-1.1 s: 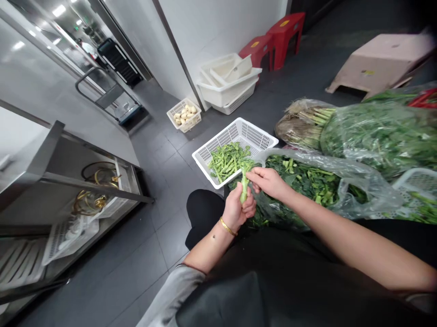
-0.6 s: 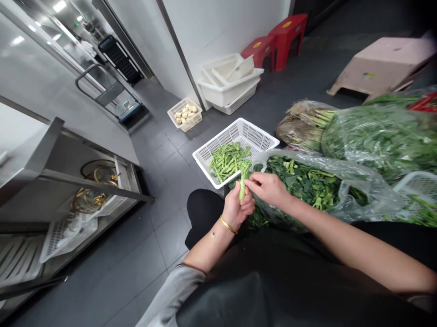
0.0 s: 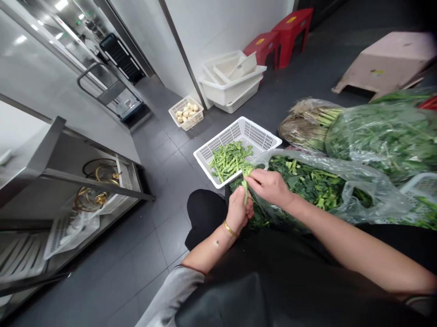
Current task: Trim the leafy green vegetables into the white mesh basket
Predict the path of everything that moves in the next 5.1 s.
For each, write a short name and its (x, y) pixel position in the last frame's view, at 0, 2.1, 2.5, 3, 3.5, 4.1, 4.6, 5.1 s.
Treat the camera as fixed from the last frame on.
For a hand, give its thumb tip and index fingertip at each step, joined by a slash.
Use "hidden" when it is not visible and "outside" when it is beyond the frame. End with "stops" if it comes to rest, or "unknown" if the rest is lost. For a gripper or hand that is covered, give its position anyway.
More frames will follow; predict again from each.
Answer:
bunch of leafy green stalks: hidden (275, 159) (277, 146) (259, 140) (287, 134) (258, 153) (256, 188) (222, 186)
thick leafy green stalk: hidden (285, 208) (299, 192) (336, 189) (328, 162) (284, 154) (285, 162) (267, 166)
left hand: (244, 186)/(250, 198) (286, 176)/(300, 177) (293, 166)/(289, 168) (282, 162)/(274, 160) (303, 151)/(305, 152) (280, 180)/(276, 179) (256, 204)/(269, 193) (234, 201)/(244, 183)
right hand: (246, 177)/(254, 186) (265, 149)/(271, 142) (328, 186)/(324, 176) (319, 205)/(321, 199) (300, 196)/(303, 190) (267, 169)/(270, 171) (265, 183)/(273, 192) unknown

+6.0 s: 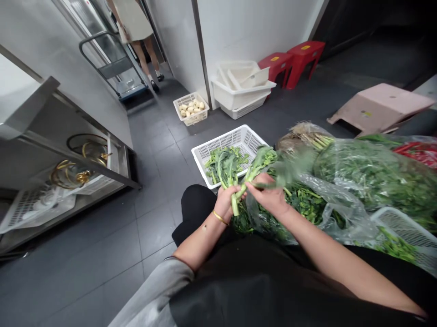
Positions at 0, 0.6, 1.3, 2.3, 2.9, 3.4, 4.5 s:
bunch of leafy green stalks: (228, 173) (228, 179) (225, 175) (220, 173) (228, 177) (231, 176) (237, 179)
thick leafy green stalk: (252, 174) (244, 169) (242, 179) (233, 174) (243, 183) (246, 184) (256, 191)
left hand: (242, 188)/(239, 187) (237, 199)/(227, 186) (237, 195)/(238, 190) (232, 187)/(231, 184) (239, 195)/(235, 188) (241, 201)/(241, 194) (246, 206)/(248, 198)
right hand: (243, 190)/(248, 193) (243, 175)/(251, 187) (244, 169)/(249, 175) (241, 194)/(238, 195) (242, 194)/(249, 202) (252, 177)/(256, 187) (268, 184)/(265, 184)

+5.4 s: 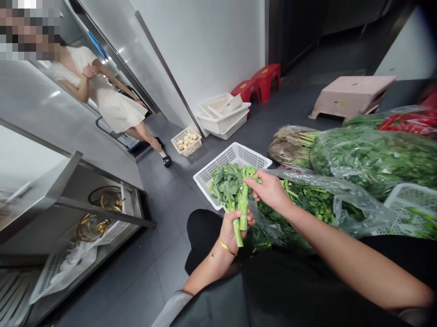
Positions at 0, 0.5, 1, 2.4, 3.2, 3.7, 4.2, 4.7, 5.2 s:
bunch of leafy green stalks: (229, 191) (203, 172) (243, 184) (219, 195) (231, 199) (223, 198) (225, 199) (212, 198) (226, 199)
left hand: (243, 214)/(248, 212) (215, 176)/(210, 175) (245, 200)/(250, 191) (229, 205)/(230, 207) (242, 215)/(237, 206) (230, 217)/(234, 211) (224, 212)/(231, 213) (225, 207)/(226, 205) (235, 213)/(234, 209)

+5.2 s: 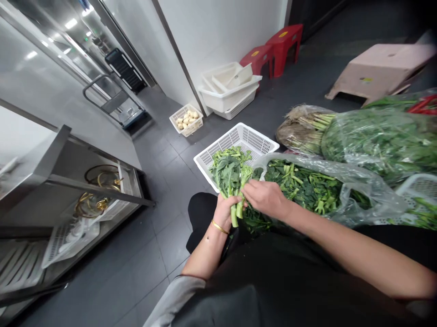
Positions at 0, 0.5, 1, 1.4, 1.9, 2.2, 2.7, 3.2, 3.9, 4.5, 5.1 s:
bunch of leafy green stalks: (233, 183) (214, 150) (241, 181) (229, 173) (229, 176) (243, 178) (231, 184) (235, 187) (234, 184) (216, 153) (238, 177)
left hand: (241, 198)/(240, 194) (227, 161)/(220, 159) (246, 186)/(244, 190) (239, 184)/(238, 189) (236, 184)/(238, 188) (247, 190)/(246, 190) (246, 198)/(239, 197) (239, 194)/(242, 195) (240, 193)/(242, 196) (226, 156)/(224, 158) (248, 181)/(250, 185)
right hand: (242, 196)/(246, 202) (255, 211)/(253, 205) (257, 180)/(262, 185) (249, 197)/(254, 202) (253, 184)/(255, 193) (251, 174)/(261, 188) (249, 191)/(253, 191) (246, 178)/(254, 189) (252, 191)/(248, 193) (260, 228)/(267, 230) (253, 190)/(257, 196)

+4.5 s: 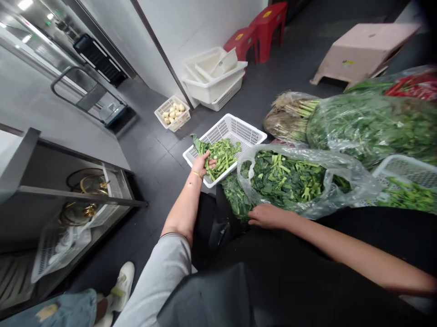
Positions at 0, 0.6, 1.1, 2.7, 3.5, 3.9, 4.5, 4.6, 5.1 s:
bunch of leafy green stalks: (202, 152) (225, 176) (217, 179) (221, 182) (219, 184) (220, 183) (197, 148) (197, 151) (238, 179)
left hand: (212, 153)/(211, 156) (234, 180)/(237, 183) (226, 182)/(227, 194) (223, 184)/(233, 198) (227, 188)/(229, 193) (222, 186)/(229, 189) (208, 153)/(206, 156) (208, 155)/(207, 158) (233, 176)/(233, 186)
right hand: (250, 223)/(256, 224) (240, 188)/(244, 194) (232, 189)/(240, 194) (234, 183)/(237, 189) (235, 187)/(243, 196) (236, 187)/(238, 195) (245, 214)/(242, 210) (246, 217)/(241, 207) (236, 204)/(241, 208)

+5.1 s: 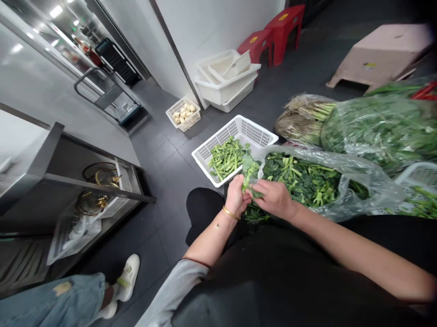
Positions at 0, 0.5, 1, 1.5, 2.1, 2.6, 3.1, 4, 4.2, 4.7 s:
bunch of leafy green stalks: (249, 174) (246, 177) (250, 182) (224, 178) (234, 178) (236, 180) (241, 177) (250, 183) hidden hidden
left hand: (243, 172)/(243, 182) (244, 179)/(238, 183) (244, 176)/(241, 181) (224, 171)/(224, 179) (235, 175)/(234, 183) (238, 177)/(236, 185) (240, 178)/(240, 186) (254, 182)/(253, 190) unknown
right hand: (246, 199)/(250, 204) (246, 202)/(246, 202) (244, 198)/(246, 197) (250, 214)/(249, 209) (240, 198)/(248, 204) (240, 203)/(249, 207) (241, 188)/(250, 195) (257, 187)/(258, 193) (248, 197)/(251, 204) (285, 182)/(288, 179)

